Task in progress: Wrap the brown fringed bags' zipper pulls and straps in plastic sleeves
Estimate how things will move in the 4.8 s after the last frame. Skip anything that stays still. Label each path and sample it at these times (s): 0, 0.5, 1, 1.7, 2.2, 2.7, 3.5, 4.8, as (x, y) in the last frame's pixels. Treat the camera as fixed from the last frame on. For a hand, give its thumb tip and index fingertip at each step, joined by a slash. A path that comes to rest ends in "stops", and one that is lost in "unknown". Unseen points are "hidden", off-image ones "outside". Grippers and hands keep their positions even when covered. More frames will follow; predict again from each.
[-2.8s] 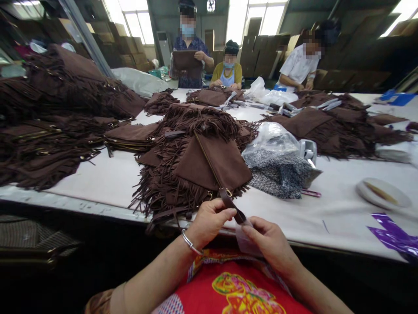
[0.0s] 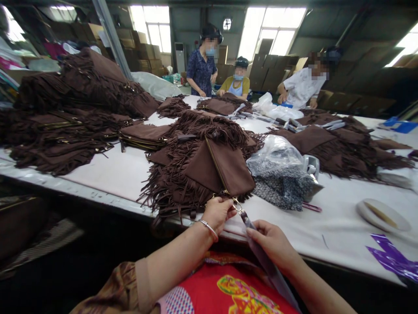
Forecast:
clear plastic sleeve: (268, 263) (254, 249) (252, 244) (254, 247) (248, 243) (235, 235) (212, 233) (222, 214)
left hand: (234, 200)/(232, 202) (239, 205)/(237, 209) (232, 207)/(236, 211) (230, 208)/(233, 211) (228, 203)/(230, 206) (233, 210)/(230, 209) (221, 220)/(220, 230) (224, 218)/(220, 230)
right hand: (245, 230)/(248, 234) (240, 205)/(239, 212) (238, 205)/(237, 211) (238, 210)/(236, 212) (236, 208)/(236, 217) (228, 200)/(234, 205) (232, 201)/(236, 201) (312, 181)/(310, 177)

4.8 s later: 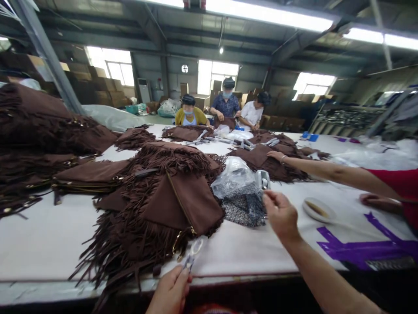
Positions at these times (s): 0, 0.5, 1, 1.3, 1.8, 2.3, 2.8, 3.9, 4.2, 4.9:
clear plastic sleeve: (190, 260) (187, 264) (185, 268) (183, 271) (175, 282) (172, 277) (176, 280) (166, 296) (183, 274) (216, 308)
right hand: (262, 200)/(261, 196) (270, 186)/(270, 189) (270, 207)/(270, 211) (266, 223)/(267, 227) (189, 272)/(197, 283) (189, 269)/(198, 281) (193, 273)/(198, 279) (194, 261)/(191, 260) (203, 261)/(196, 263) (215, 258)/(212, 254)

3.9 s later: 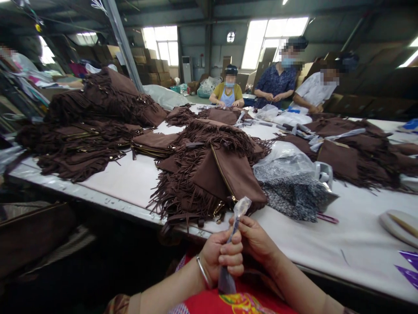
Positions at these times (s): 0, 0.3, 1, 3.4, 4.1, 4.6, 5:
clear plastic sleeve: (232, 235) (242, 226) (276, 265) (296, 297) stops
clear plastic sleeve: hidden hidden hidden (287, 164) (255, 242) (252, 230) (253, 253)
left hand: (235, 229)/(233, 242) (244, 233)/(246, 241) (240, 213)/(235, 211) unknown
right hand: (238, 224)/(234, 223) (247, 227)/(238, 227) (258, 229)/(253, 225) (284, 168)/(282, 173) (253, 220)/(265, 234) (255, 226)/(253, 232) (257, 246)/(264, 258)

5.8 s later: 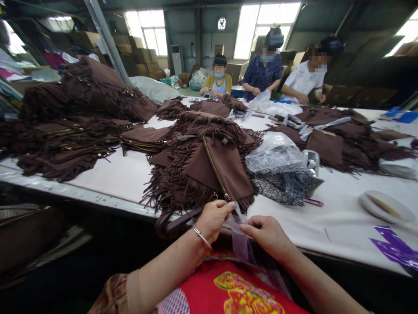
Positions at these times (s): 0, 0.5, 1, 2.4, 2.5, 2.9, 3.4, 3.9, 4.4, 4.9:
clear plastic sleeve: (239, 237) (227, 226) (226, 219) (219, 205) (219, 204) (220, 204) (221, 205) (222, 206) (224, 204) (223, 203)
left hand: (237, 204)/(231, 213) (217, 198)/(220, 202) (222, 200)/(222, 206) (221, 207)/(222, 209) (222, 207)/(222, 208) (221, 206)/(220, 208) (224, 204)/(221, 215) (224, 205)/(222, 215) (230, 202)/(221, 213) (229, 202)/(220, 213)
right hand: (242, 226)/(247, 235) (227, 214)/(230, 225) (227, 206)/(229, 217) (224, 200)/(221, 203) (224, 200)/(218, 198) (224, 201)/(225, 204) (224, 207)/(227, 211) (271, 199)/(264, 190) (318, 166)/(315, 173) (314, 181)/(312, 185)

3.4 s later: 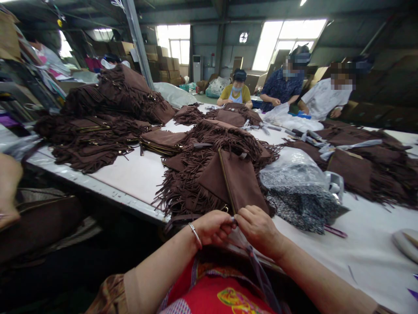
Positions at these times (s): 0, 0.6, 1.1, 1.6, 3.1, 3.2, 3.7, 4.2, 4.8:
clear plastic sleeve: (234, 220) (234, 221) (237, 219) (236, 218) (230, 225) (229, 224) (233, 229) stops
left hand: (237, 220)/(233, 231) (236, 220)/(233, 230) (244, 219)/(233, 228) (243, 219)/(232, 228) (227, 229)/(229, 229) (227, 226)/(227, 230) (232, 223)/(231, 234) stops
right hand: (237, 222)/(239, 227) (289, 222)/(283, 211) (344, 192)/(340, 199) (339, 208)/(336, 213) (230, 222)/(233, 230) (232, 224)/(231, 229) (235, 229)/(238, 224) (237, 231)/(239, 227) (236, 230)/(235, 219)

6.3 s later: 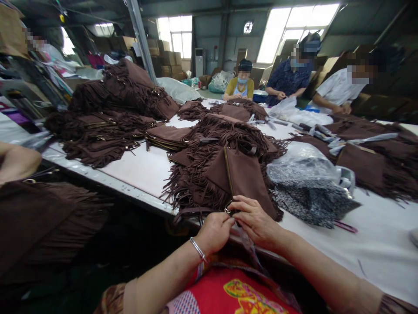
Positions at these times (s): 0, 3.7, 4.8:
brown fringed bag: (236, 178) (243, 124) (243, 124)
brown fringed bag: hidden (215, 165) (231, 155)
left hand: (234, 220)/(236, 229) (208, 182)/(205, 185) (218, 146)/(217, 137)

